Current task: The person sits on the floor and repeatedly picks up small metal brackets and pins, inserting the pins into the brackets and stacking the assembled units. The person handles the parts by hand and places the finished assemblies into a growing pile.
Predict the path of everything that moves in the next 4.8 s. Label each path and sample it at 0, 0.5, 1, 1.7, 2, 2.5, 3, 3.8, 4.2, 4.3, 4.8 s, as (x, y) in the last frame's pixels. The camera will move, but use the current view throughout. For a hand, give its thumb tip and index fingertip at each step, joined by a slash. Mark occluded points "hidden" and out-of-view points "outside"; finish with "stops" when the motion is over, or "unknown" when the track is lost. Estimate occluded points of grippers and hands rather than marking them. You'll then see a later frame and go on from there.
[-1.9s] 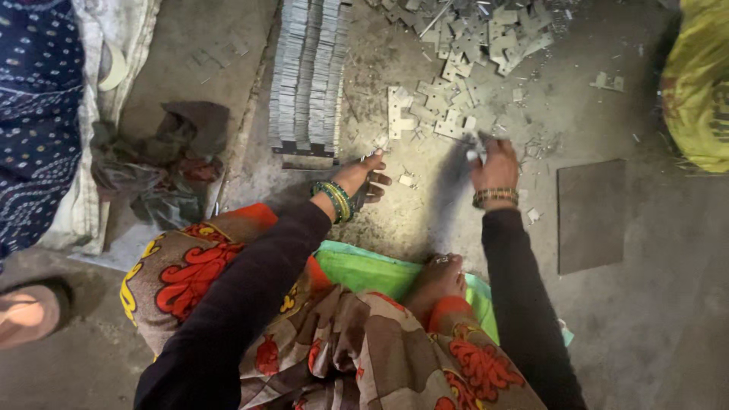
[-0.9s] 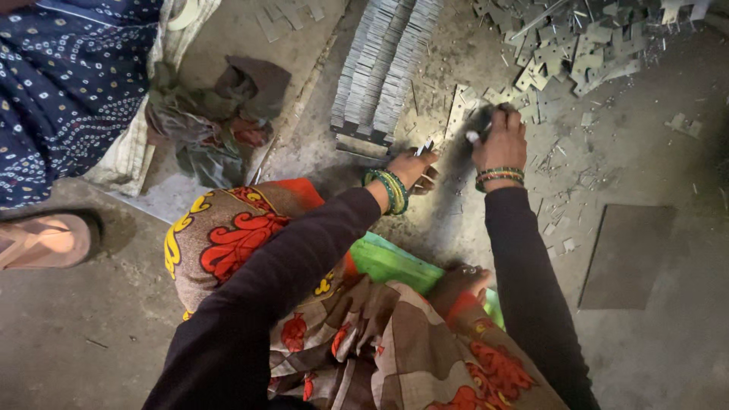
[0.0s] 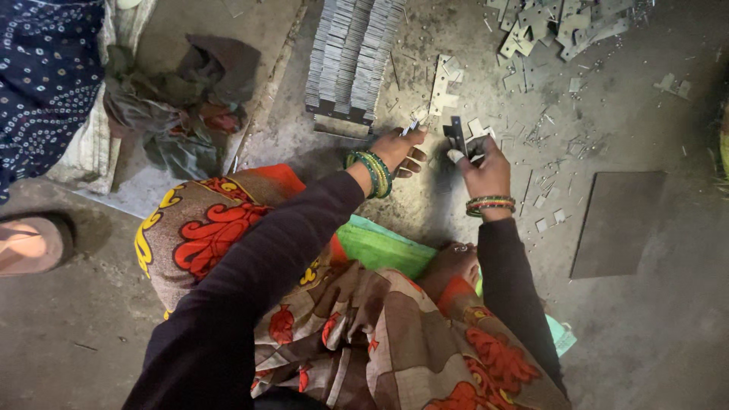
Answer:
bunch of notched metal hinge plates: (407, 139) (413, 147) (406, 132) (409, 119) (408, 134) (412, 172) (411, 164) (406, 135) (415, 137) (414, 136) (426, 122)
notched metal hinge plate with holes: (442, 85) (442, 85) (442, 85) (433, 145) (500, 143) hidden hidden hidden hidden hidden hidden
notched metal hinge plate: (481, 133) (490, 142) (443, 130) hidden hidden hidden hidden hidden hidden hidden hidden
notched metal hinge plate: hidden hidden hidden hidden hidden (504, 84) (471, 147) (431, 151) hidden hidden hidden
notched metal hinge plate: hidden hidden hidden hidden hidden hidden (477, 109) (459, 121) (469, 120) (472, 117) hidden
left hand: (424, 128)/(421, 142) (425, 108)/(431, 133) (430, 124)/(424, 124) (421, 122)/(425, 117) (426, 111)/(429, 120) (431, 129)/(438, 159) (433, 120)/(437, 150) (433, 119)/(420, 129) (435, 120)/(429, 142) (436, 119)/(430, 145) (447, 95)/(443, 120)
right hand: (455, 158)/(471, 150) (492, 166)/(498, 134) (445, 133)/(449, 121) (434, 144)/(439, 139) (491, 159)/(505, 160) (482, 104)/(512, 77) (467, 171)/(486, 124) (439, 156)/(443, 139) (458, 129)/(483, 116) (460, 132)/(491, 115) (465, 110)/(478, 112)

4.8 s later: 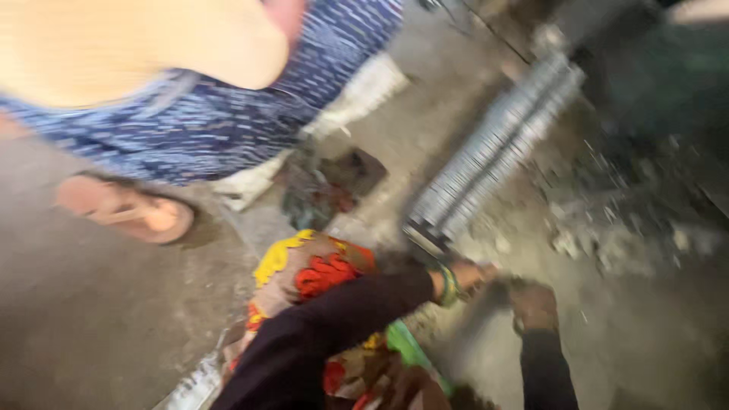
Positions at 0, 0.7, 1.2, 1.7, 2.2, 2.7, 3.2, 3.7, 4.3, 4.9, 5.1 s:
bunch of notched metal hinge plates: (478, 277) (485, 268) (481, 265) (465, 261) (462, 279) (469, 291) (482, 291) (485, 302) (472, 293) (420, 231) (421, 229)
notched metal hinge plate: hidden hidden (501, 304) (571, 365) (546, 312) hidden hidden hidden hidden hidden hidden
left hand: (504, 264)/(492, 282) (510, 251)/(495, 272) (511, 250)/(491, 268) (483, 245)/(480, 257) (485, 267)/(479, 276) (496, 277)/(492, 276) (473, 297)/(483, 280) (468, 297)/(482, 281) (474, 249)/(492, 219) (425, 177)/(409, 188) (425, 180)/(418, 189)
right hand: (509, 282)/(519, 288) (513, 276)/(532, 274) (498, 311)/(511, 301) (550, 358)/(562, 360) (536, 324)/(550, 324) (464, 310)/(469, 293) (486, 286)/(508, 270) (478, 293)/(511, 283) (479, 309)/(482, 296) (431, 255)/(449, 220) (424, 253)/(442, 218)

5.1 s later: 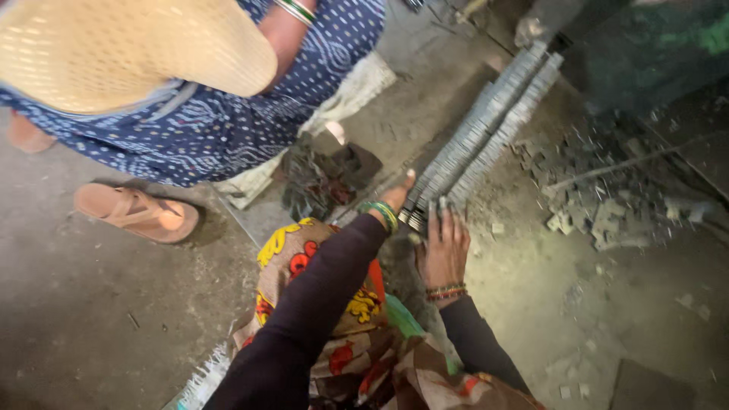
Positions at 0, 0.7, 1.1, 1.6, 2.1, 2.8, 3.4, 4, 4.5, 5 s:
left hand: (418, 174)/(413, 184) (434, 105)/(388, 71) (444, 109)/(397, 71) (448, 110)/(399, 67) (459, 120)/(422, 76) (414, 167)/(405, 149) (421, 195)/(407, 169) (392, 209)/(390, 195) (394, 209)/(393, 204) (412, 192)/(406, 184)
right hand: (421, 243)/(435, 208) (411, 240)/(435, 202) (416, 250)/(434, 216) (415, 244)/(435, 215) (414, 241)/(433, 215) (464, 221)/(478, 219) (446, 226)/(460, 210) (441, 235)/(463, 220) (444, 242)/(459, 218) (451, 238)/(461, 217)

